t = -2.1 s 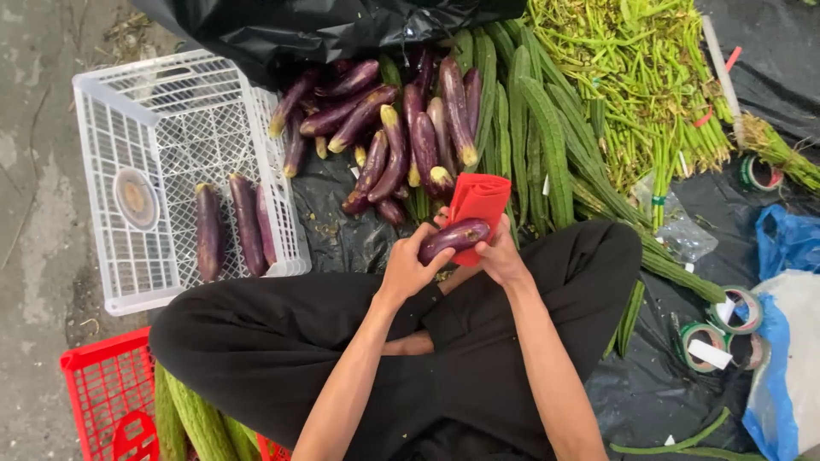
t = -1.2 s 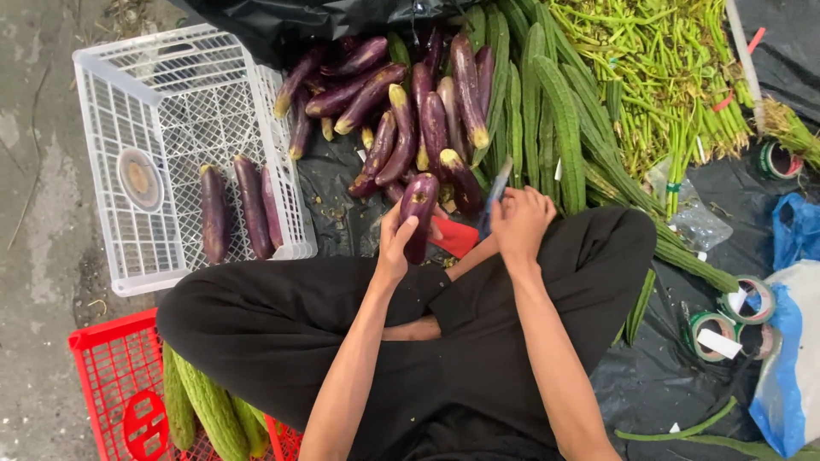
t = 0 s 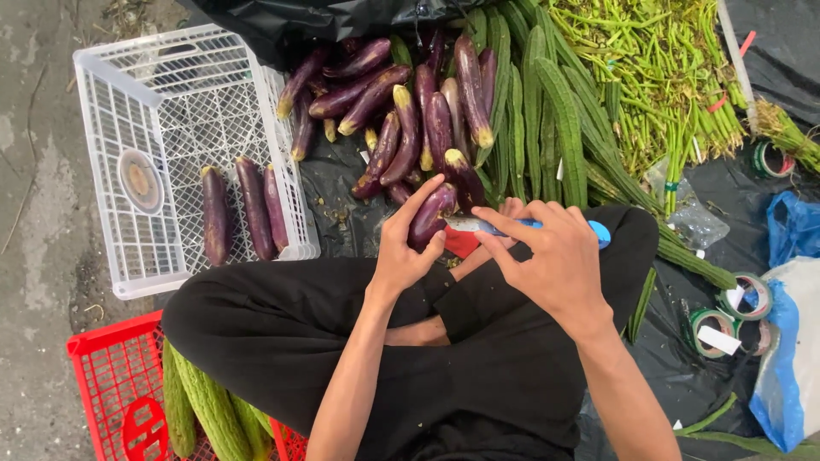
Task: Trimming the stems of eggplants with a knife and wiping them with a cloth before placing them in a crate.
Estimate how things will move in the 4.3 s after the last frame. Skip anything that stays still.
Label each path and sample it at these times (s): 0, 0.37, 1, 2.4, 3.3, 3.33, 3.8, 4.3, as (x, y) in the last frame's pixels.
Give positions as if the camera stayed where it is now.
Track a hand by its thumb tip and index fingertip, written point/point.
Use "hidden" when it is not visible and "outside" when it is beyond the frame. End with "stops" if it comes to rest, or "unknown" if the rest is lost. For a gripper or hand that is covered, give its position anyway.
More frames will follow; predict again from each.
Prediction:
blue-handled knife: (523, 228) (522, 231) (527, 225) (543, 216) (536, 221) stops
left hand: (444, 233)/(440, 182) (445, 228)/(443, 180) (445, 235)/(447, 182) (449, 244)/(462, 196) (448, 244)/(458, 195) (448, 244)/(459, 196) stops

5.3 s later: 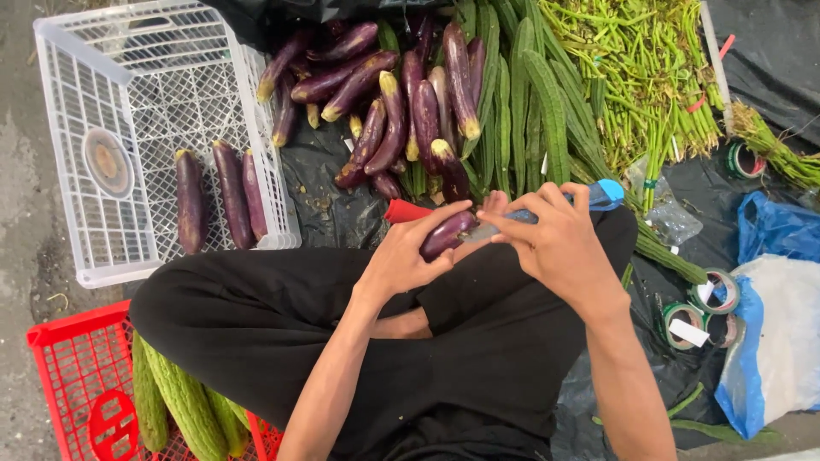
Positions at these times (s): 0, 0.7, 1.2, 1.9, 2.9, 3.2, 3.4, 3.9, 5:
purple eggplant: (447, 234) (434, 252) (422, 272) (395, 212) stops
blue-handled knife: (541, 214) (527, 219) (481, 264) (434, 272) (475, 263) (481, 259) (482, 260) (482, 258) (497, 253)
left hand: (452, 256)/(468, 206) (434, 264)/(457, 241) (427, 268)/(458, 241) (367, 195)/(401, 189) (374, 194)/(405, 200) stops
right hand: (489, 235)/(490, 220) (481, 246)/(486, 233) (450, 314)/(447, 241) (396, 277)/(425, 242) (425, 278)/(423, 250) (433, 269)/(433, 246) (428, 269)/(427, 244) (429, 270)/(430, 248) (440, 241)/(448, 235)

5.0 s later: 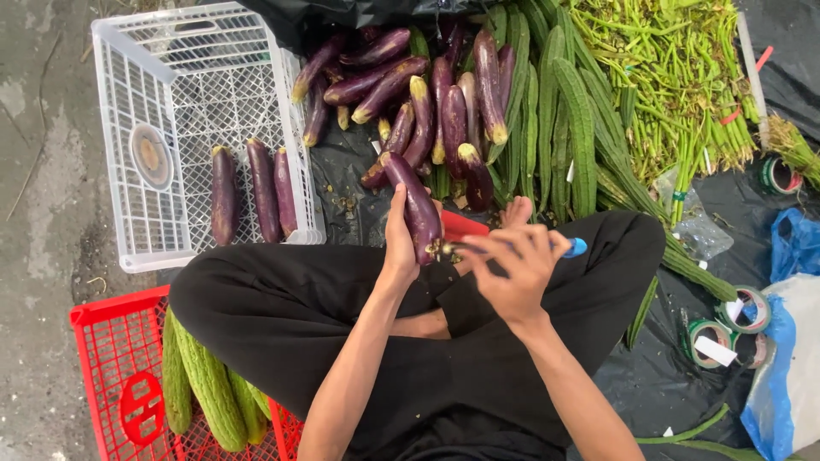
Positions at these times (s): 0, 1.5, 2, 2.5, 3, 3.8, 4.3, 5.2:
purple eggplant: (416, 206) (410, 203) (409, 206) (410, 205) (416, 207) (405, 198) (405, 201) (389, 197)
blue-handled knife: (518, 250) (535, 247) (523, 245) (510, 244) (514, 233) (510, 240) (496, 249) (509, 256)
left hand: (398, 186)/(425, 193) (389, 185)/(420, 187) (385, 183)/(416, 190) (389, 187)/(417, 191) (402, 188)/(427, 197) (387, 185)/(416, 185) (383, 198)/(419, 188) (368, 198)/(394, 176)
right hand: (461, 236)/(469, 231) (562, 210)/(682, 208) (475, 237)/(461, 225) (456, 236)/(450, 231) (450, 231)/(447, 236) (450, 230)/(450, 233) (463, 237)/(458, 237) (476, 231)/(479, 225)

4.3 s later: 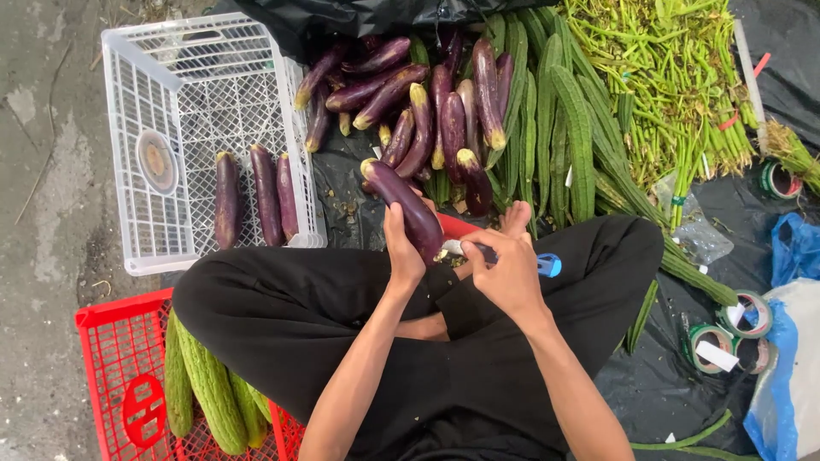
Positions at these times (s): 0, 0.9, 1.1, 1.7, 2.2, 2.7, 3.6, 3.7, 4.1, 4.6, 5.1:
purple eggplant: (407, 209) (391, 205) (392, 208) (387, 209) (388, 211) (396, 214) (406, 213) (409, 213) (418, 211) (383, 203) (387, 207)
blue-handled knife: (497, 256) (509, 264) (503, 252) (513, 261) (510, 261) (519, 241) (513, 248) (512, 249) (508, 258) (570, 237) (486, 266)
left hand: (385, 206)/(422, 197) (371, 206)/(396, 184) (396, 204)/(396, 184) (392, 211)/(390, 187) (387, 215)/(388, 190) (399, 217)/(400, 193) (409, 218)/(414, 194) (410, 218)/(417, 193) (418, 212)/(424, 188) (362, 192)/(382, 177) (381, 203)/(394, 185)
right hand: (464, 245)/(459, 245) (477, 238)/(480, 232) (468, 232)/(470, 225) (469, 240)/(470, 241) (465, 245)/(471, 245) (469, 225)/(471, 227) (451, 251)/(467, 235) (455, 253)/(469, 237) (463, 253)/(475, 239) (615, 198)/(612, 177) (444, 258)/(438, 249)

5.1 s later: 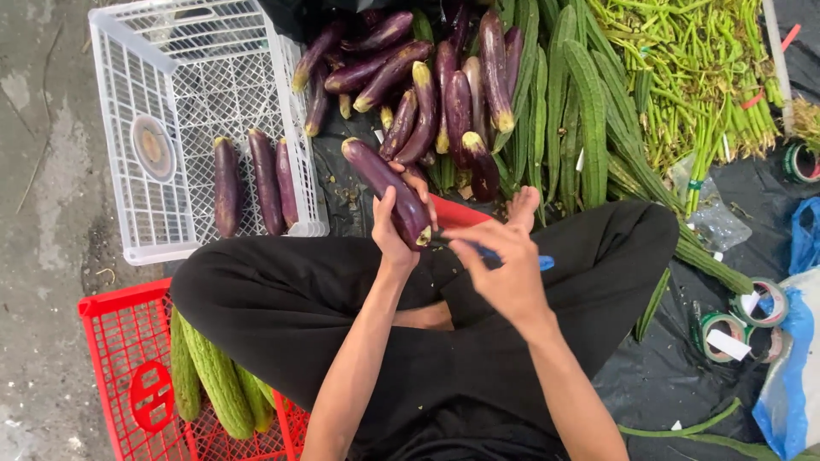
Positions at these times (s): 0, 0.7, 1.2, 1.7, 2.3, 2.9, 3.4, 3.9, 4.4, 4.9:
purple eggplant: (391, 191) (398, 195) (386, 203) (371, 204) (376, 206) (375, 204) (377, 206) (379, 211) (381, 206) (397, 192)
blue-handled knife: (493, 251) (488, 261) (481, 262) (480, 256) (477, 275) (462, 277) (479, 280) (480, 283) (491, 276) (487, 265)
left hand: (385, 187)/(398, 167) (402, 193)/(410, 173) (388, 205)/(394, 177) (358, 200)/(371, 178) (365, 208)/(379, 185) (367, 206)/(378, 184) (370, 208)/(381, 185) (380, 220)/(387, 195) (382, 209)/(389, 188) (389, 183)/(407, 175)
right hand: (450, 243)/(443, 234) (445, 246)/(442, 240) (442, 247)/(437, 238) (451, 239)/(455, 237) (460, 242)/(450, 244) (437, 267)/(449, 264) (441, 263)/(445, 265) (441, 263)/(448, 271) (441, 250)/(448, 255) (449, 245)/(452, 243)

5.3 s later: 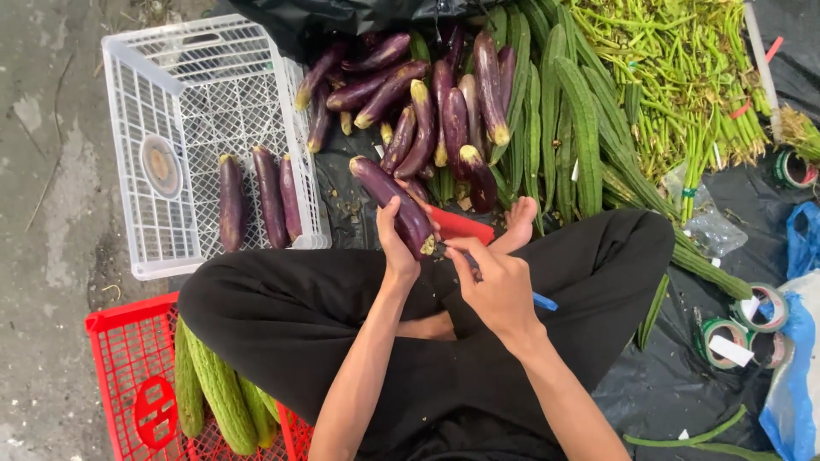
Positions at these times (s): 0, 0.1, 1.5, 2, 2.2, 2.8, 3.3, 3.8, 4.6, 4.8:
purple eggplant: (396, 205) (397, 205) (409, 206) (406, 205) (409, 207) (405, 208) (377, 200) (396, 209) (421, 212) (420, 211)
blue-handled knife: (493, 277) (490, 278) (500, 271) (508, 258) (508, 259) (483, 268) (458, 275) (485, 239) (511, 219) (515, 218)
left hand: (391, 197)/(406, 195) (392, 195)/(407, 196) (412, 201)/(419, 193) (398, 197)/(413, 195) (399, 200)/(415, 191) (397, 198)/(414, 197) (365, 189)/(388, 196) (377, 189)/(404, 188) (410, 188)/(432, 195) (410, 190)/(429, 197)
right hand: (452, 248)/(451, 248) (449, 252)/(447, 251) (447, 255)/(446, 249) (463, 258)/(455, 252) (461, 253)/(454, 248) (459, 261)/(453, 254) (435, 286)/(424, 278) (469, 234)/(468, 209) (468, 217)/(445, 222) (470, 208)/(450, 217)

